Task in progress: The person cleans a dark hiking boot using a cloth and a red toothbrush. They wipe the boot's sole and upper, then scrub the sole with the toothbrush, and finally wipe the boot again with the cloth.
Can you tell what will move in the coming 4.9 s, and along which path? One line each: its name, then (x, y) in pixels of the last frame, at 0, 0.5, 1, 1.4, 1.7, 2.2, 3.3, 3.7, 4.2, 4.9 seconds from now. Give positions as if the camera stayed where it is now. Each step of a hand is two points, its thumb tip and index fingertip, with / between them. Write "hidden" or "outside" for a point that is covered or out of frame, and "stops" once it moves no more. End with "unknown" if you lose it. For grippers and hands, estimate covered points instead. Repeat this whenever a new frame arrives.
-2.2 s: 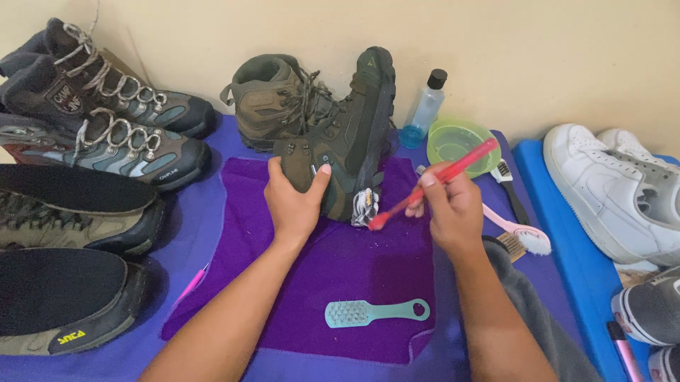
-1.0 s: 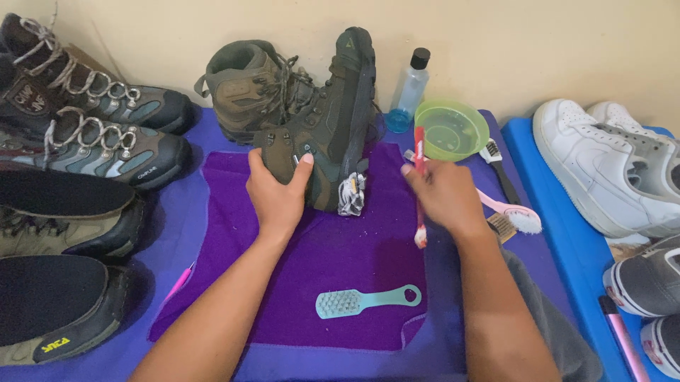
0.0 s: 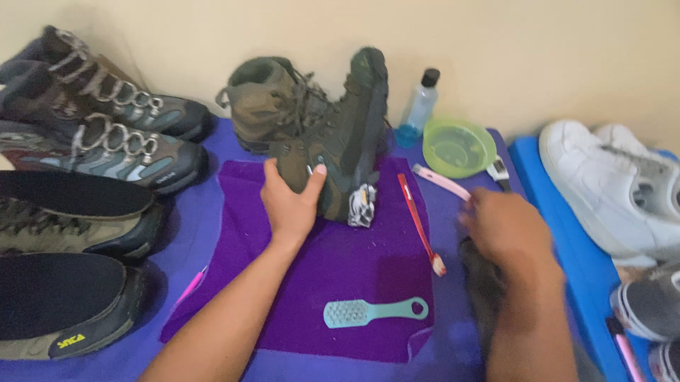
gray cleaning cloth: (484, 292) (544, 341) (502, 346) (423, 355) (383, 375) (386, 339) (384, 330) (398, 339) (380, 314) (369, 307)
right hand: (462, 222)/(473, 211) (569, 305)/(564, 275) outside (378, 290)/(417, 259) (345, 252)/(346, 218) (355, 227)/(346, 220) (376, 220)/(377, 204) (377, 218)/(370, 208) (386, 206)/(391, 182) (408, 206)/(414, 192)

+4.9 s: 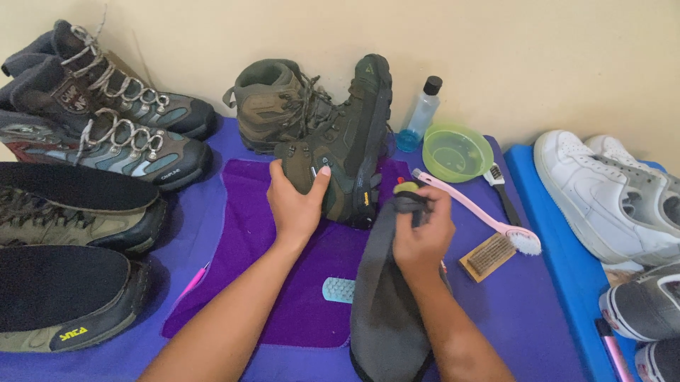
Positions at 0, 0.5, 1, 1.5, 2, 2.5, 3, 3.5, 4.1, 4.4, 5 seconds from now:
gray cleaning cloth: (385, 295) (386, 301) (386, 307) stops
right hand: (408, 210)/(414, 196) (388, 207)/(385, 199) (385, 234)/(382, 224) (388, 249)/(384, 238) (382, 243)/(379, 236) (383, 243)/(379, 238) (386, 241)/(380, 237) (388, 240)/(381, 235) (383, 238)/(379, 234) stops

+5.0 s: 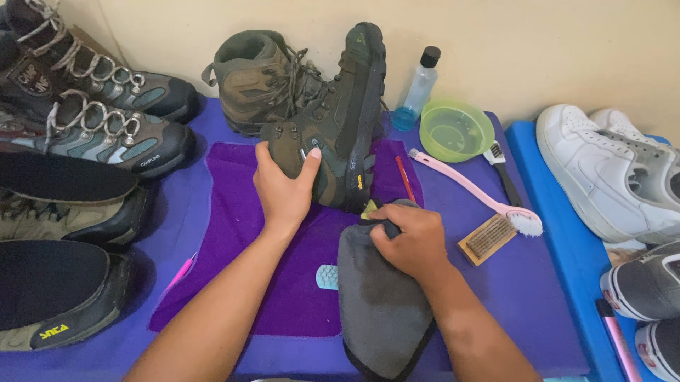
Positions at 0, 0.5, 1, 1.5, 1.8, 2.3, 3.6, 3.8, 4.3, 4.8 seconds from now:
right hand: (380, 218)/(373, 218) (353, 232)/(345, 224) (360, 231)/(349, 217) (350, 239)/(345, 230) (352, 234)/(345, 226) (388, 223)/(373, 220) (372, 213)/(371, 204) (378, 211)/(371, 207) (383, 209)/(372, 207) (376, 210)/(369, 211)

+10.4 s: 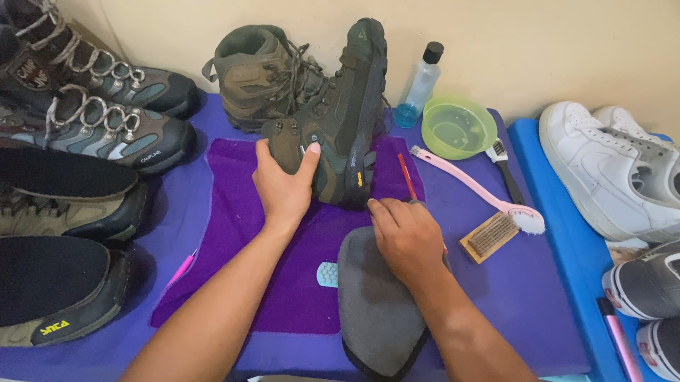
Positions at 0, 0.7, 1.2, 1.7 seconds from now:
right hand: (375, 211)/(371, 201) (374, 209)/(365, 203) (378, 208)/(375, 202) (389, 197)/(388, 202)

